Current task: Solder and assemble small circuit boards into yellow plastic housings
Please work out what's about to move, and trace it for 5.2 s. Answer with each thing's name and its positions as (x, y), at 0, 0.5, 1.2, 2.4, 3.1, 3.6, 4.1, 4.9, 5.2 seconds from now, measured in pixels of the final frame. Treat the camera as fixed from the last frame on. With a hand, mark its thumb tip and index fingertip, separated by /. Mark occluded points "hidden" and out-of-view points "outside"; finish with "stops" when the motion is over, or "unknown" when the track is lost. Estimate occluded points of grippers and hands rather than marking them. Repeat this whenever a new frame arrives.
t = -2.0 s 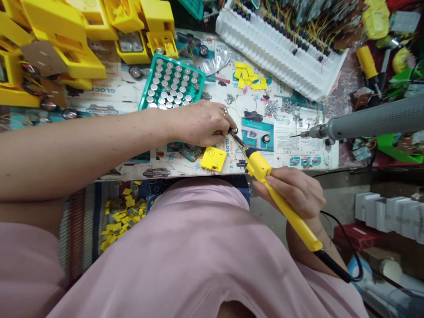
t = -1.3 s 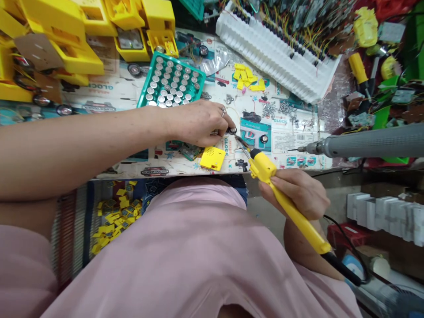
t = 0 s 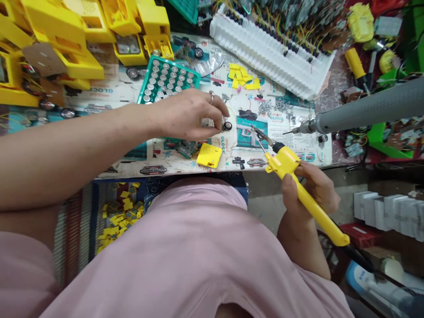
yellow soldering iron: (303, 193) (319, 201) (323, 206) (311, 187) (302, 183) (302, 183) (284, 186) (266, 189) (265, 188)
left hand: (219, 130)/(217, 135) (231, 129)/(229, 135) (202, 135)/(201, 141) (200, 129)/(200, 133) (210, 138)/(210, 142) (206, 138)/(205, 141) (215, 126)/(214, 129) stops
right hand: (283, 177)/(301, 163) (298, 182)/(322, 173) (310, 192)/(333, 179) (287, 168)/(310, 157) (282, 167)/(297, 154) (281, 166)/(296, 154) (261, 171)/(279, 162) (242, 174)/(255, 173) (243, 175)/(256, 176)

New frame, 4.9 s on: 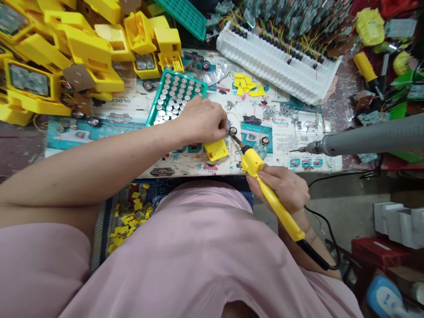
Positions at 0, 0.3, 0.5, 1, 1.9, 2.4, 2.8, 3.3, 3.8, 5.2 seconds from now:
yellow soldering iron: (269, 193) (268, 192) (282, 197) (278, 194) (283, 196) (278, 196) stops
left hand: (221, 130)/(218, 133) (222, 130)/(219, 133) (221, 130)/(219, 133) (220, 130)/(220, 133) (223, 129)/(223, 131) (226, 134)/(223, 134) (226, 134)/(223, 134) (226, 136)/(225, 134) (225, 136)/(225, 135) (228, 137)/(224, 140)
right hand: (245, 178)/(258, 176) (246, 178)/(258, 179) (256, 180)/(268, 180) (256, 177)/(270, 165) (264, 178)/(278, 169) (259, 181)/(271, 174) (256, 181)/(266, 173) (256, 182)/(266, 174) (257, 181)/(265, 174) (254, 186)/(268, 185)

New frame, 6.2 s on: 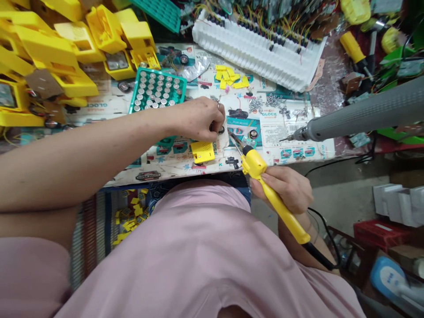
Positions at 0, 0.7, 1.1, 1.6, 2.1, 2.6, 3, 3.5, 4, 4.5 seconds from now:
yellow soldering iron: (271, 193) (295, 185) (286, 183) (275, 181) (279, 181) (283, 180) (314, 200) (347, 238) (368, 180) (382, 139)
small circuit board with attached speaker: (250, 140) (250, 140) (250, 140) (250, 140) (250, 140) (250, 140) (250, 140) (256, 133) (253, 138) (260, 133)
left hand: (212, 132)/(209, 136) (213, 132)/(211, 136) (216, 129)/(218, 129) (187, 139)/(198, 139) (192, 136)/(196, 144) (192, 137)/(193, 142) (202, 142)/(206, 134) (254, 145)/(247, 132) (249, 140)/(245, 138) (255, 140)/(248, 140)
right hand: (253, 180)/(261, 179) (269, 176)/(296, 161) (257, 176)/(289, 158) (251, 170)/(272, 152) (258, 169)/(275, 154) (261, 169)/(279, 153) (284, 194)/(309, 176) (324, 215)/(343, 210) unknown

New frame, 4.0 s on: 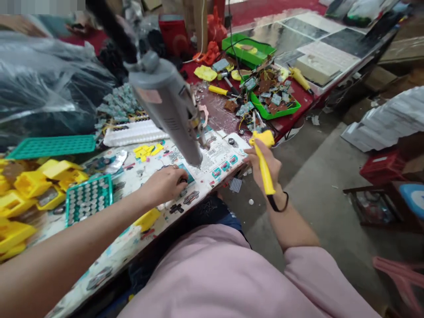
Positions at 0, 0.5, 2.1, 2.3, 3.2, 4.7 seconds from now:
yellow soldering iron: (262, 162) (265, 126) (221, 140) stops
small yellow plastic housing: (147, 219) (147, 219) (151, 215) (152, 215) (138, 220) (156, 221)
small round black speaker: (152, 192) (152, 192) (152, 192) (154, 191) (132, 249) (150, 217)
small circuit board with LED: (122, 217) (122, 217) (122, 217) (122, 217) (153, 238) hidden
left hand: (183, 183)/(185, 181) (184, 181)/(184, 183) (151, 233)/(149, 214) (150, 228)/(153, 214) (124, 221)/(143, 219) (155, 231)/(159, 197)

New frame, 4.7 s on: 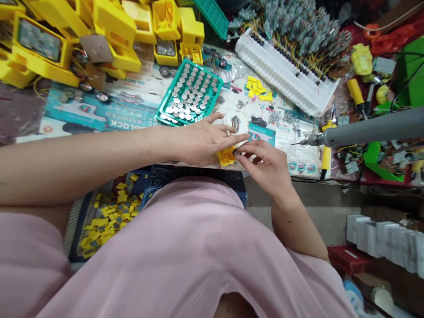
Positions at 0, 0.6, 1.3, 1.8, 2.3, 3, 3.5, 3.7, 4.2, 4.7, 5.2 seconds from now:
small circuit board with LED: hidden hidden hidden hidden (203, 151) (228, 151) (246, 151) (249, 151) (251, 156) (246, 159) (230, 155)
left hand: (223, 163)/(246, 141) (231, 163)/(243, 130) (230, 162)/(245, 132) (230, 161)/(245, 133) (194, 147)/(194, 138) (231, 149)/(241, 149) (232, 153)/(229, 152) (232, 157)/(236, 155) (222, 168)/(240, 162) (222, 166)/(236, 162) (220, 165)/(227, 165)
right hand: (239, 155)/(235, 153) (236, 152)/(232, 154) (237, 157)/(232, 163) (236, 157)/(233, 163) (236, 161)/(234, 147) (239, 150)/(222, 129) (246, 159)/(247, 149) (248, 159)/(250, 147) (252, 161)/(250, 148) (248, 165)/(243, 157) (232, 156)/(227, 149)

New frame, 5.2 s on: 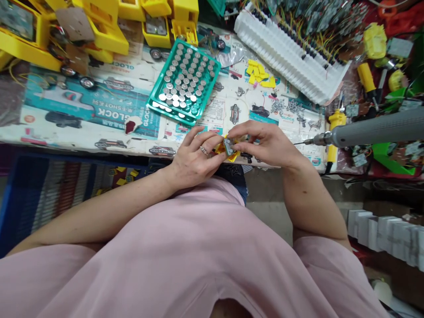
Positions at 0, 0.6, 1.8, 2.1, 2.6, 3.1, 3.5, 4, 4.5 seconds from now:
left hand: (219, 158)/(227, 157) (220, 158)/(226, 157) (220, 155)/(218, 147) (221, 154)/(215, 150) (218, 154)/(225, 148) (221, 158)/(229, 152) stops
right hand: (232, 147)/(227, 140) (229, 160)/(224, 146) (230, 159)/(229, 153) (229, 160)/(229, 152) (228, 159)/(230, 153) (227, 161)/(228, 153) (259, 156)/(252, 152) (237, 161)/(237, 154) (230, 166)/(232, 160)

